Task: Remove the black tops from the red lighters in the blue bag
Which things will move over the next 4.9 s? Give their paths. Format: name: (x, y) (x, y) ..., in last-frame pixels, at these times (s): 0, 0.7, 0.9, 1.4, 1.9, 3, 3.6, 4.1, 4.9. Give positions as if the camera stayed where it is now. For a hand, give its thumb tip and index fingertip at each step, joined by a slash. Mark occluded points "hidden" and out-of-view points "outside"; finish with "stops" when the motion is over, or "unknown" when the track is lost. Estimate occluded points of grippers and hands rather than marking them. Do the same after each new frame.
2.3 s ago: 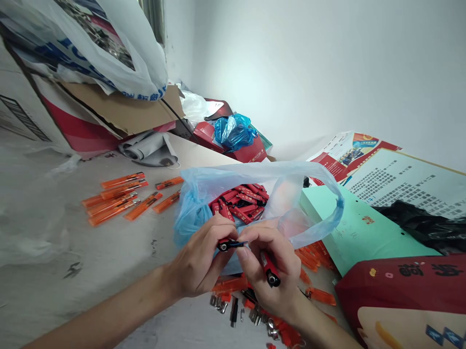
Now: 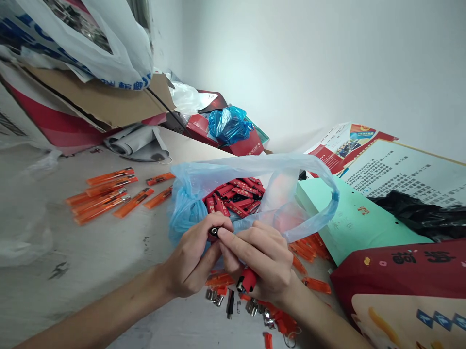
red lighter with black top: (213, 234) (214, 230) (213, 229) (214, 229) (214, 229) (219, 226) (213, 231) stops
red lighter with black top: (248, 280) (248, 274) (250, 270) (248, 270) (243, 278) (254, 244) (246, 240) (242, 242) (246, 231)
left hand: (221, 243)/(233, 235) (221, 237)/(233, 231) (221, 236)/(231, 231) (221, 237)/(231, 228) (221, 237)/(230, 228) (224, 231)/(226, 242) (217, 228)/(221, 239) (213, 230)/(209, 243) (217, 244)/(212, 242)
right hand: (227, 252)/(216, 233) (228, 245)/(215, 231) (230, 241)/(217, 230) (229, 241)/(214, 228) (229, 263)/(218, 226) (229, 230)/(234, 226) (221, 234)/(228, 234) (214, 241)/(225, 241) (246, 229)/(244, 247)

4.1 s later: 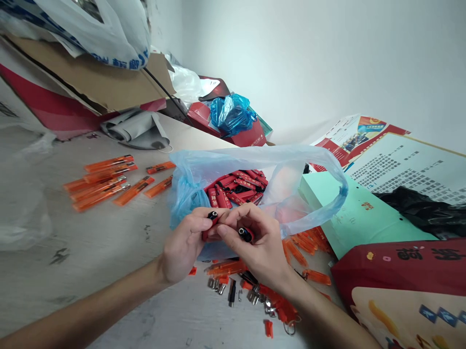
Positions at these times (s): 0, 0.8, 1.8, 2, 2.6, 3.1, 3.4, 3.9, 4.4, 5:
red lighter with black top: (210, 222) (213, 222) (220, 214) (225, 213) (229, 213) (221, 202) (220, 199) (212, 195) (202, 193) (199, 204)
red lighter with black top: (245, 234) (250, 222) (252, 232) (254, 224) (253, 216) (242, 227) (240, 226) (238, 226) (253, 213) (264, 217)
left hand: (215, 220)/(210, 233) (220, 235)/(214, 232) (217, 220)/(226, 214) (217, 218)/(227, 212) (219, 219)/(226, 214) (213, 204)/(227, 207) (217, 203)/(234, 205) (205, 195)/(225, 200) (214, 194)/(215, 203) (221, 206)/(224, 212)
right hand: (216, 232)/(228, 232) (249, 221)/(247, 238) (232, 221)/(232, 219) (234, 216)/(233, 217) (232, 214)/(235, 221) (230, 216)/(235, 225) (233, 212)/(226, 218) (224, 212)/(220, 216) (229, 208)/(224, 206) (232, 211)/(235, 207)

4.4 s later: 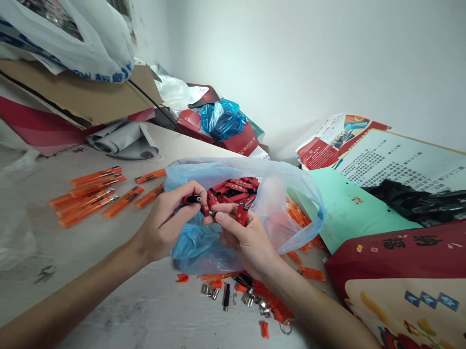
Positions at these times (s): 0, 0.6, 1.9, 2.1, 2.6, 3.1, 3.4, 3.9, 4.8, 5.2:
red lighter with black top: (189, 201) (186, 212) (189, 208) (189, 208) (180, 192) (181, 192) (132, 220) (118, 230) (178, 220) (176, 235)
red lighter with black top: (241, 216) (250, 219) (249, 215) (250, 215) (240, 215) (247, 217) (246, 215) (230, 224) (228, 216) (227, 219)
thin black lighter igniter: (211, 213) (216, 213) (220, 205) (219, 205) (209, 193) (203, 197) (160, 230) (143, 234) hidden hidden
left hand: (202, 200)/(203, 209) (208, 212)/(211, 217) (209, 204)/(209, 214) (210, 204)/(209, 214) (202, 191)/(199, 203) (196, 193)/(185, 203) (151, 227)/(132, 243) (133, 238)/(114, 247) (209, 215)/(213, 220) (206, 223)/(208, 225)
right hand: (216, 214)/(213, 211) (218, 216)/(222, 212) (224, 210)/(228, 208) (226, 208)/(228, 207) (228, 216)/(223, 205) (240, 218)/(233, 215) (232, 218)/(229, 212) (218, 227)/(220, 222) (228, 217)/(221, 214) (222, 227)/(216, 214)

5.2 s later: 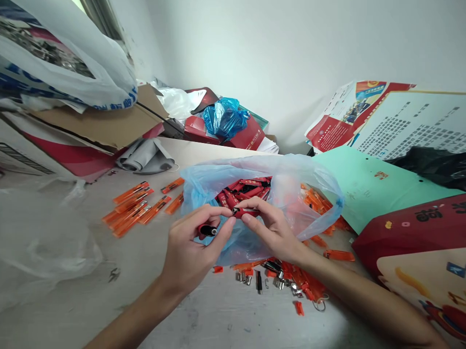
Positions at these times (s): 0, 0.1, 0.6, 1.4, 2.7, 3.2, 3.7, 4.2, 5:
red lighter with black top: (205, 232) (204, 231) (203, 221) (197, 225) (187, 227) (191, 231) (198, 232) (186, 243) (193, 235)
red lighter with black top: (246, 212) (246, 213) (247, 214) (244, 216) (271, 224) (260, 228) (265, 228) (265, 227) (249, 220)
thin black lighter igniter: hidden (234, 213) (234, 215) (227, 218) (227, 224) (229, 227) (236, 226) (237, 223) (234, 220)
left hand: (228, 218)/(231, 219) (228, 218)/(230, 221) (230, 217)/(229, 226) (211, 220)/(214, 227) (206, 219)/(207, 226) (208, 222)/(209, 230) (218, 228)/(224, 220) (232, 224)/(235, 221) (233, 223)/(230, 224)
right hand: (243, 220)/(235, 209) (244, 220)/(235, 210) (244, 221)/(235, 212) (244, 224)/(235, 213) (271, 233)/(261, 232) (239, 240)/(242, 225) (242, 231)/(242, 226) (243, 230)/(245, 224) (244, 225)/(241, 219)

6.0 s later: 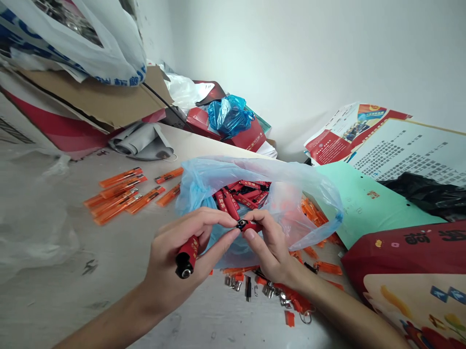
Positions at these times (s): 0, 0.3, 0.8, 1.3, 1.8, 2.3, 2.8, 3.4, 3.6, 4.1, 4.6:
red lighter with black top: (188, 255) (189, 256) (191, 252) (194, 247) (194, 262) (200, 240) (195, 248) (200, 242) (200, 242) (193, 238) (196, 234)
left hand: (231, 229)/(234, 227) (230, 231)/(235, 230) (230, 232)/(233, 233) (233, 230)/(233, 233) (233, 233)/(234, 238) (235, 229)/(235, 239) (234, 229)/(233, 239) (231, 225)/(230, 238) (231, 225)/(229, 239) (232, 225)/(232, 235) (234, 224)/(232, 234)
right hand: (246, 234)/(241, 223) (245, 235)/(241, 226) (245, 237)/(241, 227) (246, 236)/(241, 227) (246, 237)/(243, 228) (245, 238)/(241, 231) (244, 236)/(242, 229) (242, 236)/(241, 229) (242, 236)/(241, 230) stops

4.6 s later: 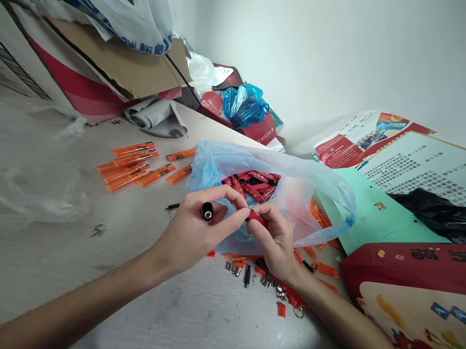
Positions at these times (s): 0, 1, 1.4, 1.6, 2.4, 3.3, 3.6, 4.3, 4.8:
red lighter with black top: (208, 212) (207, 207) (213, 217) (219, 213) (219, 210) (263, 188) (263, 185) (218, 194) (215, 201)
red lighter with black top: (256, 219) (249, 217) (253, 225) (252, 226) (253, 225) (295, 192) (288, 188) (267, 212) (270, 212)
left hand: (247, 208)/(244, 218) (249, 208)/(244, 217) (251, 225)/(253, 223) (250, 228)/(248, 224) (246, 222)/(241, 221) (259, 189)/(260, 194) (260, 189)/(261, 190) (255, 202)/(249, 202) (255, 209)/(252, 208)
right hand: (250, 223)/(248, 220) (252, 222)/(248, 226) (255, 229)/(251, 231) (250, 232)/(246, 230) (245, 233)/(242, 225) (298, 174)/(295, 191) (283, 181)/(283, 192) (257, 216)/(257, 208) (254, 217)/(258, 204)

